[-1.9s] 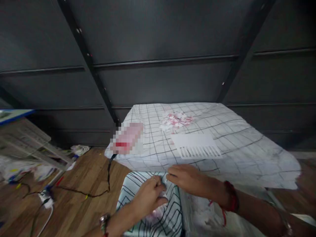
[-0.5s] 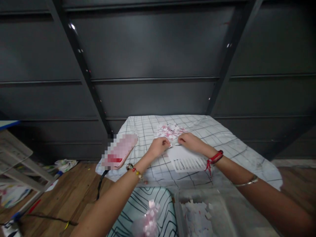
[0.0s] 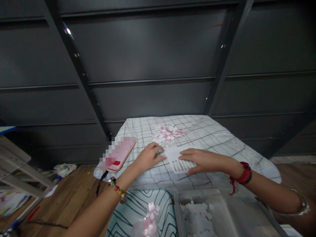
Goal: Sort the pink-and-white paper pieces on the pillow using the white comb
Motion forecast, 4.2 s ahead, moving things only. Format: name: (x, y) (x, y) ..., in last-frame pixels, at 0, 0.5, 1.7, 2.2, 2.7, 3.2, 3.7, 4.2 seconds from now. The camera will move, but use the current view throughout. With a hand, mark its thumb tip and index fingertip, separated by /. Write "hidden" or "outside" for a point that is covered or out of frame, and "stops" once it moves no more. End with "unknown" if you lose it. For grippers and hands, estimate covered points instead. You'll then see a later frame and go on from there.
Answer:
white plastic comb: (180, 159) (179, 153) (182, 138) (187, 142) (184, 140) (181, 139) (177, 147) (171, 180)
left hand: (165, 158)/(165, 151) (174, 156)/(175, 155) (167, 159)/(161, 141) (170, 170)/(167, 141) unknown
right hand: (188, 174)/(179, 160) (186, 155)/(179, 152) (199, 132)/(188, 132) (202, 138)/(197, 141) unknown

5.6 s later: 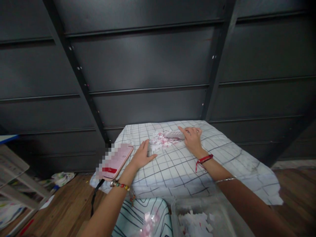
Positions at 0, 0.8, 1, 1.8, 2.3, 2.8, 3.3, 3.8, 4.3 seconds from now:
white plastic comb: (174, 136) (167, 143) (168, 143) (169, 142) (167, 144) stops
left hand: (156, 155)/(149, 140) (153, 153)/(148, 140) (152, 152)/(147, 140) (152, 152)/(150, 143) (151, 152)/(151, 144) (151, 152)/(151, 145) stops
right hand: (186, 136)/(178, 128) (178, 140)/(171, 141) (180, 140)/(172, 141) (181, 140)/(173, 140) (180, 141)/(171, 142) (180, 142)/(172, 143) (177, 142)/(169, 143) (178, 142)/(170, 143) (180, 142)/(171, 143)

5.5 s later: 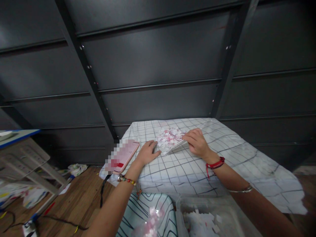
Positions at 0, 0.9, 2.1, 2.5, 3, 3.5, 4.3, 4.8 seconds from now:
white plastic comb: (174, 146) (187, 148) (177, 150) (176, 156) (171, 162) (171, 160) (181, 143) (177, 163)
left hand: (160, 151)/(157, 143) (160, 152)/(160, 144) (154, 160)/(153, 151) (150, 164)/(149, 155) (150, 164)/(149, 156) (149, 164)/(149, 156) (164, 165)/(161, 150) (142, 213)/(144, 210)
right hand: (190, 140)/(181, 140) (198, 139)/(189, 140) (193, 148)/(179, 146) (188, 153)/(176, 150) (183, 159)/(173, 154) (184, 155)/(174, 150) (198, 142)/(187, 138) (178, 182)/(179, 181)

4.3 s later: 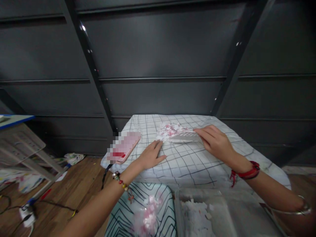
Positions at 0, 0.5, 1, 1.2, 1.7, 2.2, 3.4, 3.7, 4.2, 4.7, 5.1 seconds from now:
white plastic comb: (184, 137) (178, 156) (181, 156) (181, 156) (181, 156) (181, 156) (180, 158) (181, 155) (182, 136) (181, 137) (184, 138)
left hand: (165, 157)/(163, 143) (142, 200)/(144, 198) (142, 201)/(145, 203) (141, 201)/(144, 203) (152, 178)/(153, 182) (165, 138)/(167, 140) (169, 164)/(172, 161) (172, 164)/(173, 166) (168, 138)/(170, 134) (169, 153)/(162, 134) (169, 153)/(162, 134)
right hand: (202, 137)/(191, 133) (179, 174)/(179, 173) (158, 199)/(156, 203) (158, 198)/(156, 203) (166, 175)/(166, 183) (175, 141)/(172, 141) (187, 163)/(182, 155) (188, 166)/(182, 154) (196, 138)/(187, 135) (195, 136)/(191, 138) (195, 134)/(194, 138)

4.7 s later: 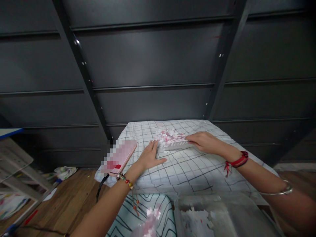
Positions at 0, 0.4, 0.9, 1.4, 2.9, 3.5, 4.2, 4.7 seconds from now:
white plastic comb: (177, 144) (180, 145) (186, 145) (194, 148) (190, 147) (181, 142) (182, 144) (181, 145)
left hand: (166, 161)/(158, 141) (166, 161)/(158, 142) (166, 161)/(159, 142) (166, 160)/(160, 142) (174, 175)/(167, 149) (171, 164)/(163, 147) (168, 162)/(161, 147) (168, 162)/(162, 147)
right hand: (191, 142)/(187, 144) (190, 140)/(190, 144) (198, 137)/(196, 141) (205, 141)/(205, 145) (203, 143)/(201, 146) (192, 138)/(190, 140) (194, 140)/(190, 142) (194, 140)/(191, 143)

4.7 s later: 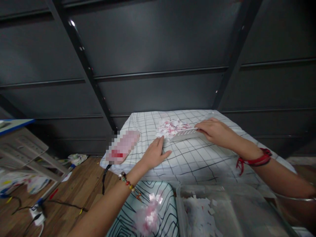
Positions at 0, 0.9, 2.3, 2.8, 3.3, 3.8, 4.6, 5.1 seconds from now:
white plastic comb: (185, 134) (189, 135) (184, 136) (183, 135) (182, 135) (191, 138) (197, 146) (199, 136)
left hand: (171, 152)/(165, 136) (171, 153)/(167, 144) stops
right hand: (200, 130)/(196, 132) (204, 130)/(199, 133) (202, 130)/(196, 134) (203, 129)/(195, 132) (202, 130)/(194, 133) (207, 132)/(203, 135) (222, 142)/(211, 144) (223, 135)/(212, 136)

